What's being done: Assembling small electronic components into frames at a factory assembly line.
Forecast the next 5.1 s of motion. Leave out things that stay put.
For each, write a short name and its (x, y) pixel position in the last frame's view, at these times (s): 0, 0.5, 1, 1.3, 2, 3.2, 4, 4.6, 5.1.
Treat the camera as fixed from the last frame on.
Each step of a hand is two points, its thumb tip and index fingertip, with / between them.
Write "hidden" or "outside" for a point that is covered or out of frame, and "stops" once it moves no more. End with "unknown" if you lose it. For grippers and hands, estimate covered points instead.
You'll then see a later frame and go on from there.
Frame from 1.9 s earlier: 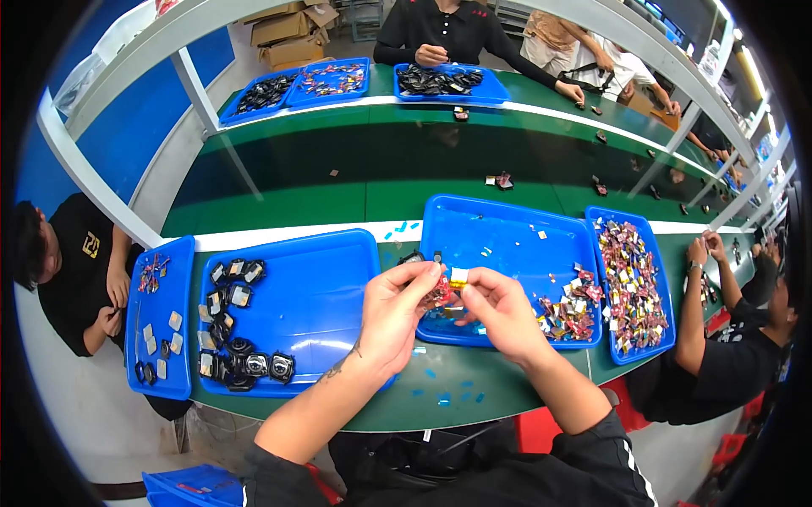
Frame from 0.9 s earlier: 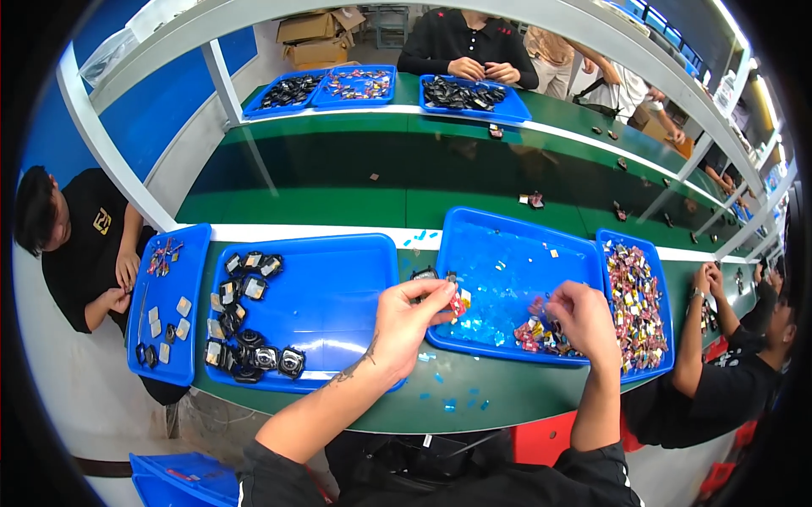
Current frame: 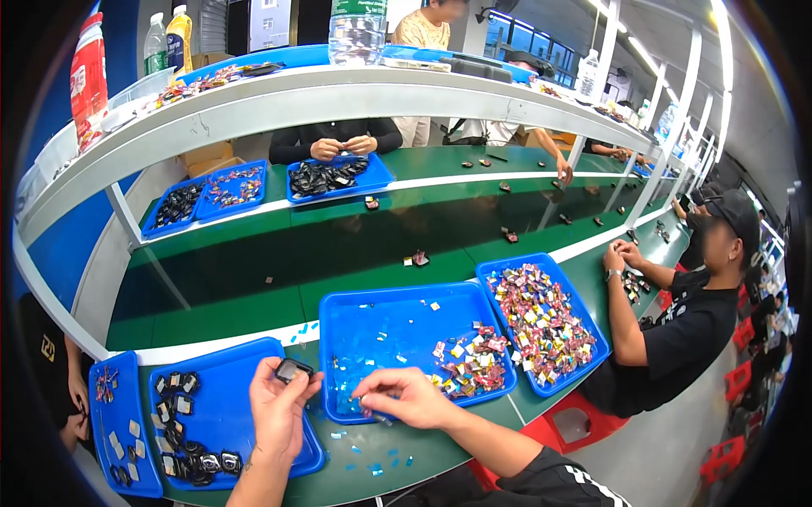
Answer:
black plastic watch frame: (293, 371) (319, 401) (313, 389) (306, 389) (304, 390) (283, 387) (316, 409) (325, 400) (315, 394)
red circuit board with battery: (370, 407) (341, 404) (357, 398) (339, 405) (311, 410) (317, 408) (339, 421) (341, 410) (334, 404)
left hand: (306, 378)/(290, 353) (353, 392)/(348, 376) (334, 380)/(332, 368) (316, 386)/(317, 375) (340, 394)/(338, 371) (321, 399)/(313, 370) (349, 420)/(346, 411) (351, 413)/(355, 404) (351, 410)/(349, 383)
right hand: (364, 400)/(354, 396) (369, 394)/(360, 382) (378, 398)/(374, 387) (362, 406)/(356, 397) (351, 387)/(345, 379) (362, 398)/(363, 384) (371, 414)/(363, 409) (367, 404)/(370, 400) (363, 399)/(374, 381)

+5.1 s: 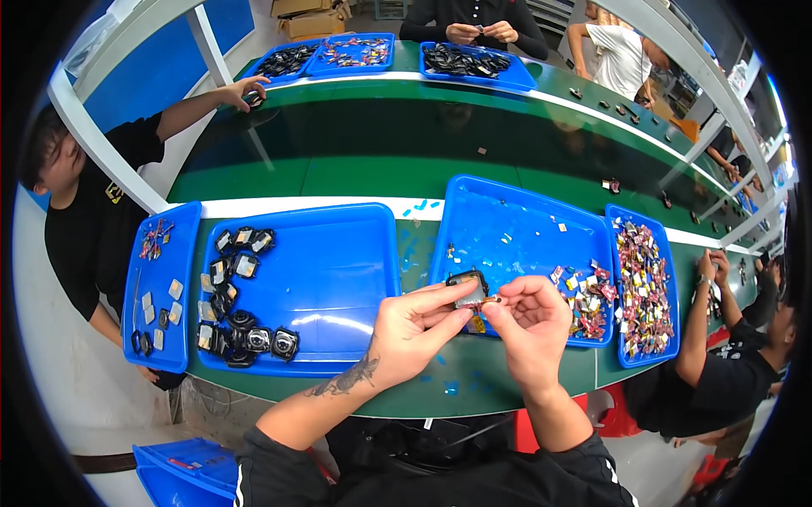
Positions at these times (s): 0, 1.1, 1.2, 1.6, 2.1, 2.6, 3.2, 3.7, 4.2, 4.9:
black plastic watch frame: (467, 286) (434, 181) (447, 148) (509, 165) stops
red circuit board with battery: (483, 305) (435, 199) (445, 157) (510, 168) stops
red circuit board with battery: hidden hidden hidden hidden hidden hidden (458, 322) (467, 305) (454, 315) (451, 293)
left hand: (465, 315)/(473, 282) (330, 494)/outside (297, 493)/outside (257, 320)/(271, 309) (284, 258)/(284, 247) (292, 275)/(282, 253) (440, 284)/(449, 262) (461, 316)/(463, 302) (453, 305)/(461, 301) (441, 294)/(449, 258)
right hand: (485, 305)/(503, 288) (468, 182)/(472, 156) (465, 153)/(474, 143) (514, 164)/(522, 156) (574, 294)/(575, 285) (556, 273)/(559, 268) (479, 296)/(475, 289) (467, 299)/(472, 293) (476, 296)/(462, 274) (460, 287)/(458, 270)

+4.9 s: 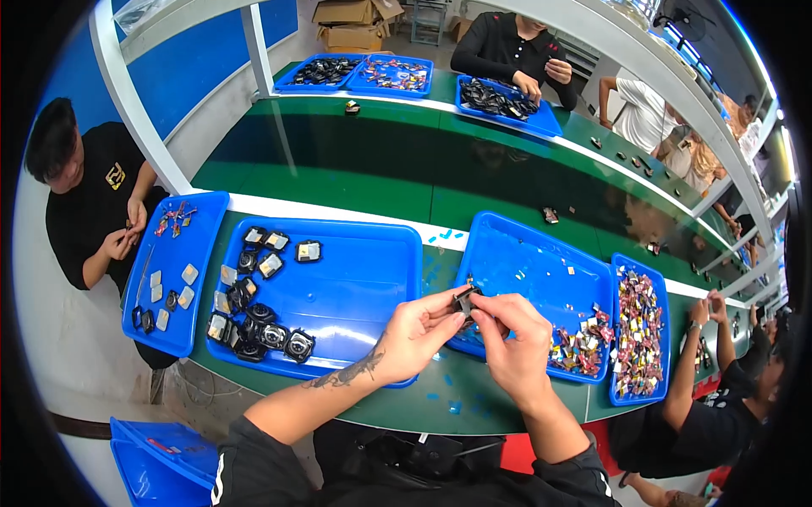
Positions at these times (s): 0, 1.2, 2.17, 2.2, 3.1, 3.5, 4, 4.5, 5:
black plastic watch frame: (466, 302) (483, 312) (474, 318) (478, 321) (474, 310) (476, 272) (561, 214) stops
red circuit board with battery: (471, 318) (476, 340) (493, 329) (495, 331) (464, 319) (465, 280) (558, 209) stops
black plastic watch frame: (308, 251) (308, 251) (308, 251) (308, 251) (308, 251) (308, 251) (329, 259) (484, 287) (443, 292)
left hand: (460, 318)/(470, 286) (460, 331)/(477, 307) (455, 336)/(463, 325) (454, 337)/(462, 327) (468, 335)/(479, 305) (407, 290)/(410, 248) (324, 270)/(326, 259) (460, 292)/(458, 273) (432, 288)/(432, 266)
right hand: (479, 314)/(479, 298) (480, 322)/(505, 318) (489, 333)/(486, 320) (490, 329)/(485, 320) (478, 332)/(501, 315) (493, 278)/(501, 248) (505, 203)/(521, 195) (472, 310)/(471, 313) (597, 312)/(601, 312)

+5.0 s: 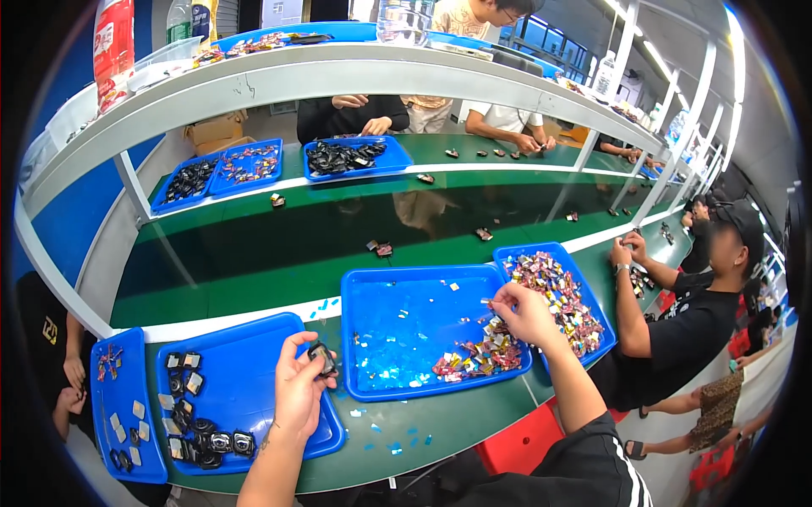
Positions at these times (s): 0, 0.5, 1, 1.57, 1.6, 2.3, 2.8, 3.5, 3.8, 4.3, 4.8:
black plastic watch frame: (322, 359) (356, 368) (334, 369) (346, 379) (347, 379) (341, 376) (346, 366) (351, 360) (354, 362) (354, 363) (357, 355)
red circuit board with battery: (492, 308) (391, 384) (383, 379) (395, 393) (396, 393) (386, 383) (399, 362) (378, 381) (379, 382) (376, 393) (378, 382)
left hand: (322, 356)/(315, 337) (395, 394)/(393, 381) (372, 377)/(370, 361) (389, 399)/(385, 388) (389, 400)/(386, 389) (384, 392)/(379, 384) (364, 371)/(364, 343) (367, 380)/(365, 342) (368, 380)/(365, 343) (361, 378)/(362, 342) (359, 379)/(373, 361)
right hand: (496, 308)/(501, 305) (399, 376)/(398, 368) (394, 381)/(396, 371) (399, 384)/(397, 385) (400, 382)/(398, 384) (399, 335)/(399, 328) (403, 353)/(398, 347) (375, 368)/(372, 365) (375, 372)/(373, 367) (374, 367)/(382, 363) (386, 381)/(384, 376)

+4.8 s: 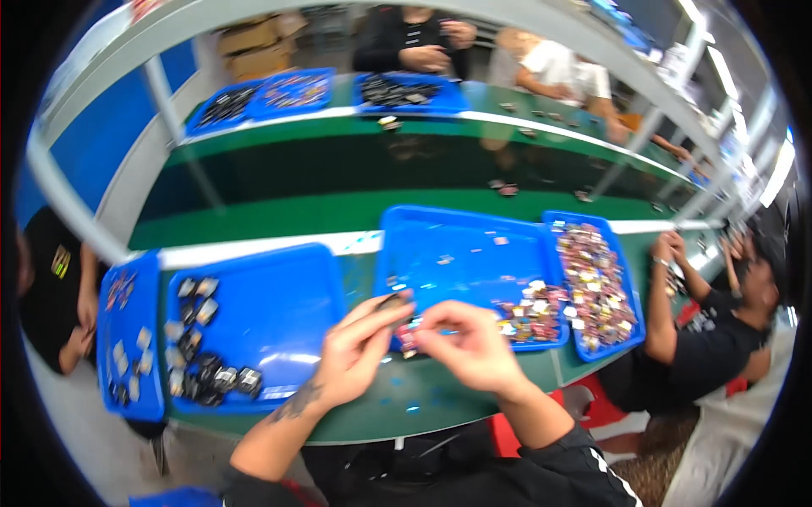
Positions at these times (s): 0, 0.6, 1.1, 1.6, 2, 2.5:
black plastic watch frame: (395, 303) (395, 338) (399, 321) (379, 328) (381, 316) (407, 195)
red circuit board with battery: (409, 336) (416, 347) (415, 332) (385, 347) (395, 330) (411, 199)
left hand: (388, 329)/(407, 311) (405, 354)/(410, 345) (404, 347)/(412, 322) (375, 342)/(370, 307) (389, 331)/(377, 288) (214, 326)/(208, 322)
right hand: (419, 336)/(416, 329) (424, 334)/(426, 341) (418, 335)/(423, 309) (392, 335)/(405, 300) (399, 324)/(396, 288) (410, 196)/(421, 181)

